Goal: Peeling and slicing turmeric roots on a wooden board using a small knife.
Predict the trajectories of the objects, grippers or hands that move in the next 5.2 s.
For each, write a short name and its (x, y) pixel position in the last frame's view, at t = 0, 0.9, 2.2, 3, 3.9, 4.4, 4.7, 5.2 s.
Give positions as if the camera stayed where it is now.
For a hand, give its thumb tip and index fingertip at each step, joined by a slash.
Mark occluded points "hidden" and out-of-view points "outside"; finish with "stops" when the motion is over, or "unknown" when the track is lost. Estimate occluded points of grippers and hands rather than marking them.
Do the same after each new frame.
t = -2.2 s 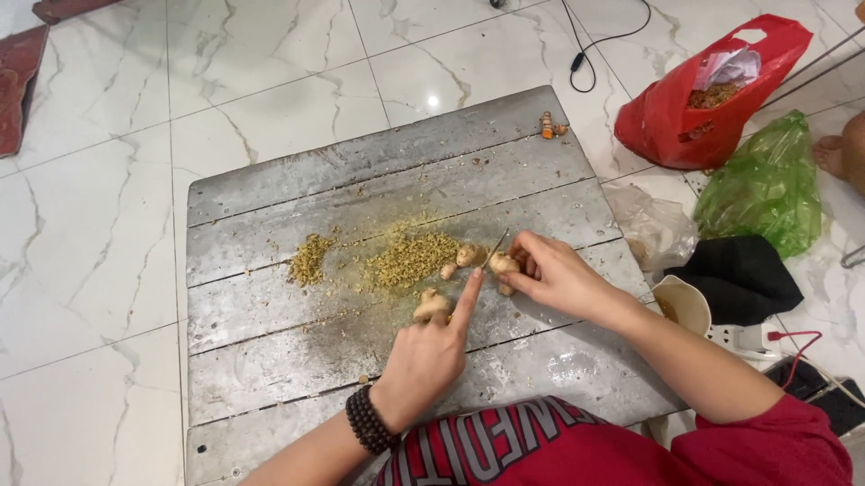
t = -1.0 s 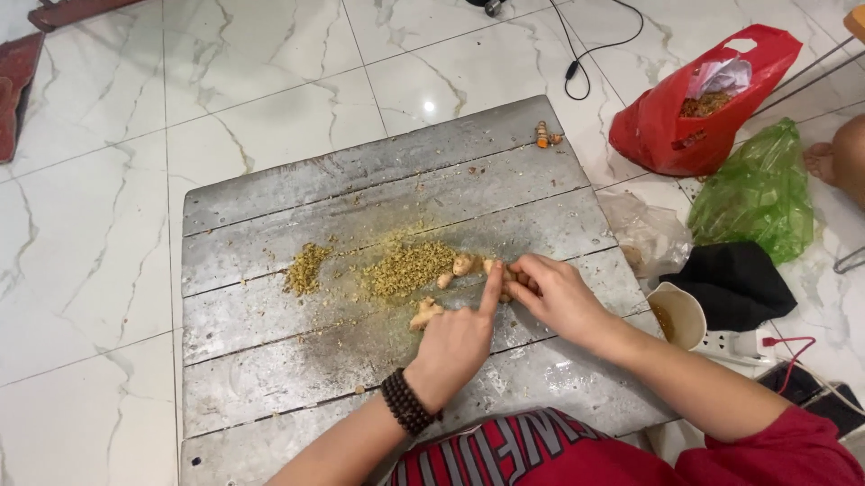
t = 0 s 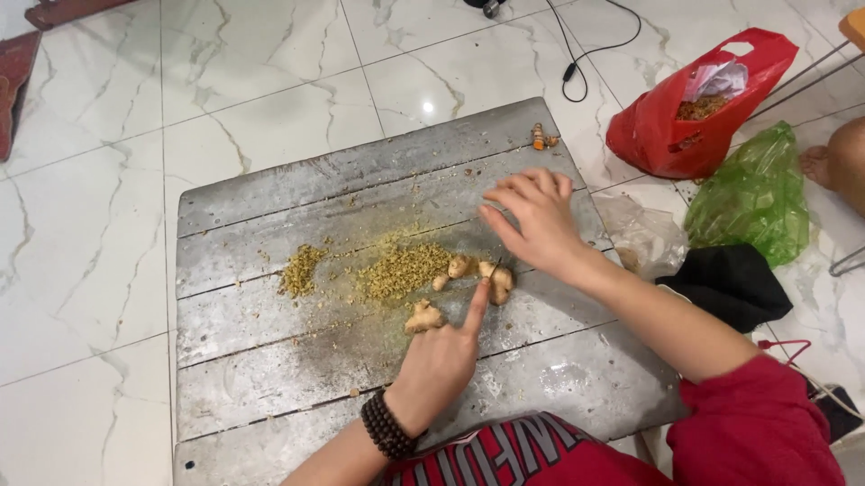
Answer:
small knife: (492, 273) (488, 276) (487, 277) (477, 278) (484, 284) (488, 297) (491, 297) hidden
left hand: (455, 337)/(484, 285) (460, 346)/(484, 286) (471, 329)/(480, 291) (451, 321)/(466, 284) (458, 352)/(480, 288) (463, 360)/(488, 299) (465, 364)/(490, 306) (474, 360)/(494, 305)
right hand: (482, 213)/(480, 196) (458, 210)/(451, 199) (471, 201)/(469, 187) (508, 296)/(507, 280) (504, 303)/(502, 296) (505, 299)/(512, 295) (506, 301)/(512, 297) (507, 252)/(510, 250)

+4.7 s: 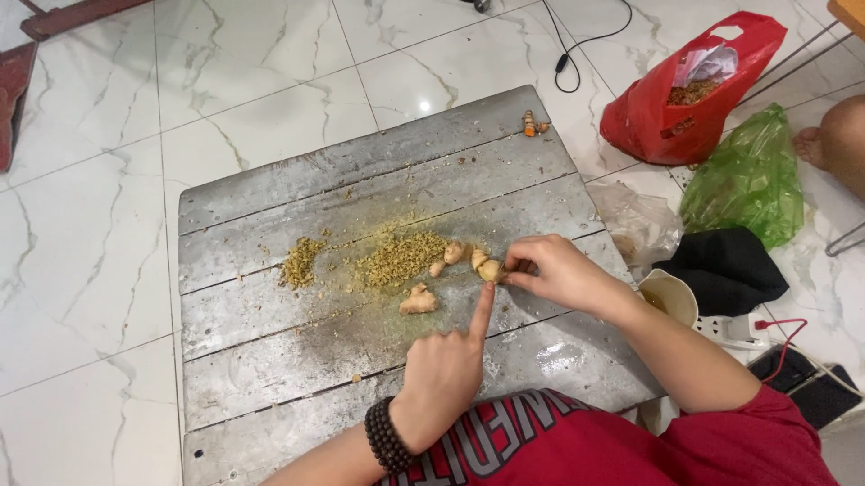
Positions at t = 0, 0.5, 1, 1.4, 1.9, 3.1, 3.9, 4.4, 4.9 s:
left hand: (467, 345)/(490, 288) (476, 340)/(493, 286) (482, 340)/(493, 284) (492, 343)/(497, 286) (490, 342)/(495, 285) (480, 339)/(498, 287) (468, 336)/(496, 286) stops
right hand: (505, 283)/(511, 279) (504, 234)/(507, 232) (451, 199)/(467, 210) (449, 205)/(460, 216) (456, 197)/(465, 216) (451, 221)/(474, 253) (452, 229)/(480, 249) (465, 203)/(483, 234) (456, 209)/(467, 219)

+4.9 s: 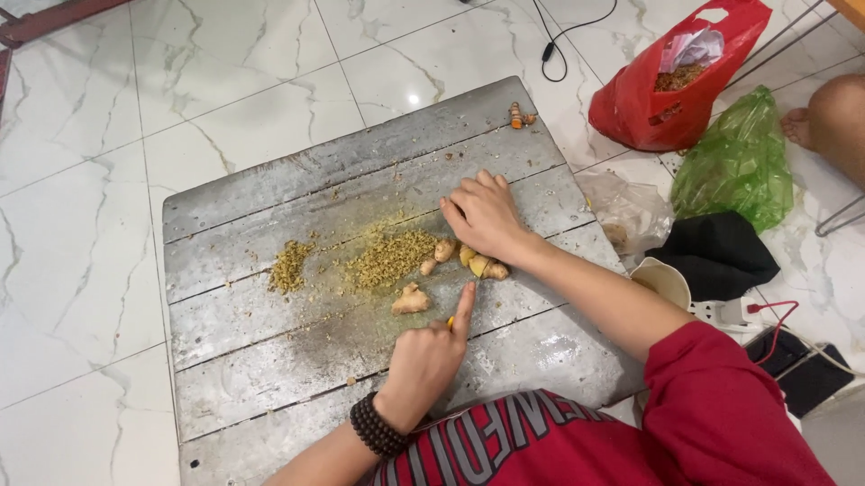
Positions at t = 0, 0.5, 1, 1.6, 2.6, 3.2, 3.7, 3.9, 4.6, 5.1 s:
small knife: (478, 275) (480, 274) (472, 266) (371, 268) (365, 272) (386, 285) (412, 292) (408, 300) (410, 311) (393, 311)
knobby root piece with tapered end: (493, 270) (493, 270) (493, 270) (484, 214) stops
left hand: (454, 333)/(472, 289) (453, 331)/(472, 285) (431, 334)/(460, 282) (367, 324)/(351, 284) (362, 327)/(357, 295) (373, 338)/(374, 302) (378, 345)/(394, 306) (381, 346)/(384, 317) (376, 344)/(385, 325) (368, 329)/(376, 309)
right hand: (440, 203)/(452, 213) (448, 202)/(460, 221) (493, 188)/(515, 213) (478, 223)/(479, 202) (413, 326)/(408, 304) (425, 308)/(408, 302) (449, 279)/(434, 262) (443, 279)/(440, 271) (432, 282)/(429, 280) (365, 268)/(365, 264)

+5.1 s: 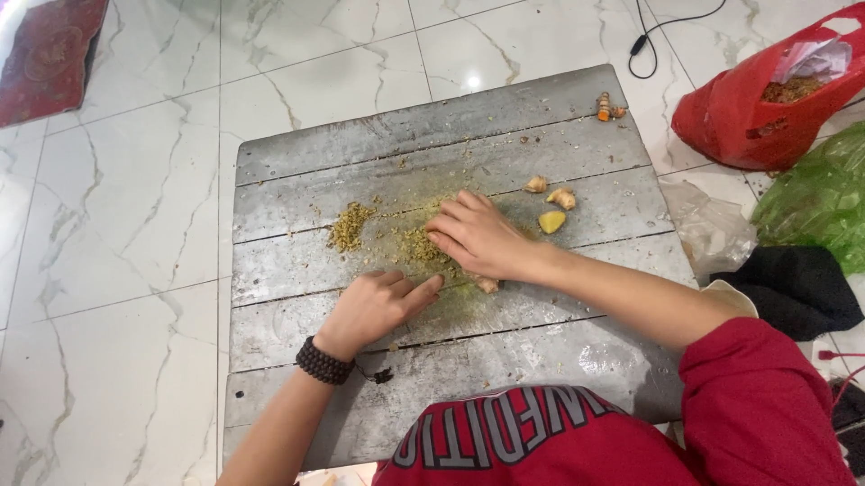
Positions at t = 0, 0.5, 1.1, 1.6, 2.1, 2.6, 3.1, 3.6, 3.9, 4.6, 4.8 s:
small knife: (453, 285) (457, 274) (460, 274) (461, 271) (461, 274) (462, 274) (466, 275) (486, 252) (508, 258) (491, 290) (505, 269)
large branched root piece: (485, 282) (485, 282) (485, 282) (485, 282) (485, 282) (485, 282) (485, 282) (479, 253) (496, 259) (498, 270) (498, 262)
left hand: (426, 298)/(436, 280) (432, 286)/(441, 266) (431, 284)/(442, 279) (431, 278)/(439, 274) (430, 282)/(440, 277) (430, 283)/(443, 276) (430, 287)/(445, 278) (448, 287)/(440, 292) (453, 305)/(462, 290) (470, 328)/(455, 330) (488, 311)/(465, 320)
right hand: (433, 238)/(431, 234) (449, 233)/(442, 217) (447, 244)/(439, 217) (453, 238)/(439, 214) (453, 241)/(441, 221) (453, 241)/(443, 226) (458, 233)/(441, 208) (506, 289)/(510, 263) (502, 280)/(521, 285) (509, 289)/(523, 285) (500, 297)/(516, 295)

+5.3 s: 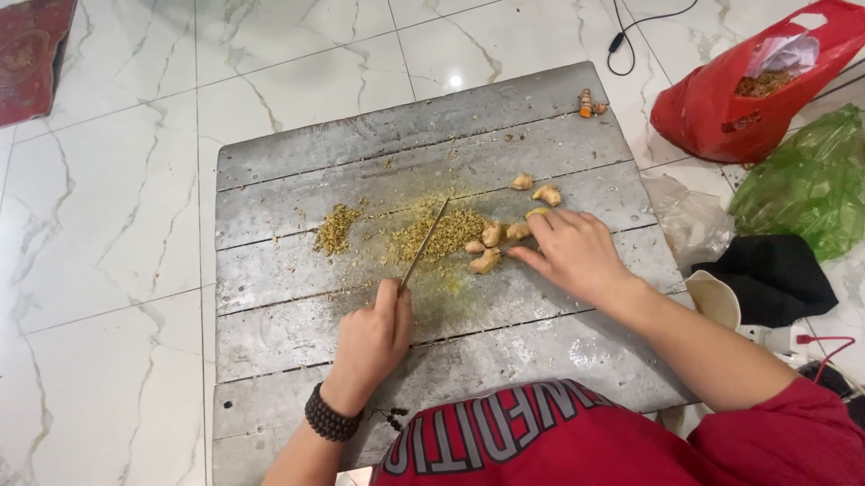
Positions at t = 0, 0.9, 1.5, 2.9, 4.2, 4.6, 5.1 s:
small knife: (424, 244) (450, 250) (469, 254) (480, 271) (488, 272) (482, 263) (452, 238)
small cut root tip: hidden hidden hidden hidden (505, 300) (508, 331) (533, 217)
left hand: (413, 305)/(407, 299) (427, 307)/(428, 269) (431, 313)/(447, 268) (417, 332)/(466, 284) (459, 332)/(482, 288) (447, 325)/(462, 276) (426, 306)/(437, 255)
right hand: (515, 253)/(537, 236) (484, 286)/(487, 270) (487, 286)/(494, 273) (499, 261)/(495, 253) (502, 270)/(495, 266) (506, 354)/(485, 322) (510, 249)/(510, 223)

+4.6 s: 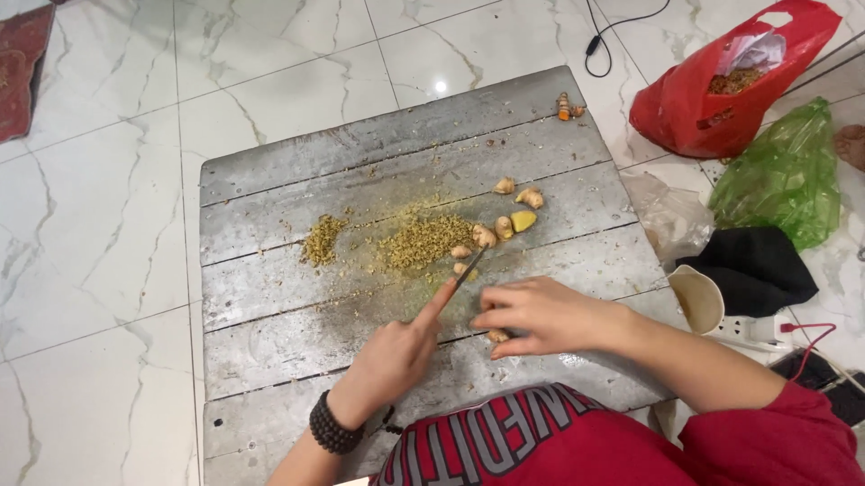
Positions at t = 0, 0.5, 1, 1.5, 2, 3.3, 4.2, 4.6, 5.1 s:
small knife: (468, 269) (436, 246) (471, 260) (484, 277) (482, 278) (480, 281) (434, 252) stops
rounded root knob: (484, 235) (484, 235) (483, 280) (483, 283) (483, 283) (506, 251) (504, 230) (511, 220) (510, 221)
small cut root tip: (497, 335) (516, 221) hidden hidden hidden hidden hidden hidden hidden
left hand: (436, 331)/(449, 283) (415, 314)/(423, 263) (442, 335)/(460, 282) (446, 336)/(468, 290) (436, 342)/(471, 291) (439, 339)/(463, 294) (418, 314)/(424, 262) stops
right hand: (496, 358)/(474, 327) (495, 254)/(494, 228) (488, 299)/(486, 272) (501, 273)/(492, 253) (498, 278)/(491, 263) (505, 267)/(508, 249) (501, 259)/(497, 244) (540, 224)/(528, 207) (512, 232)/(510, 218)

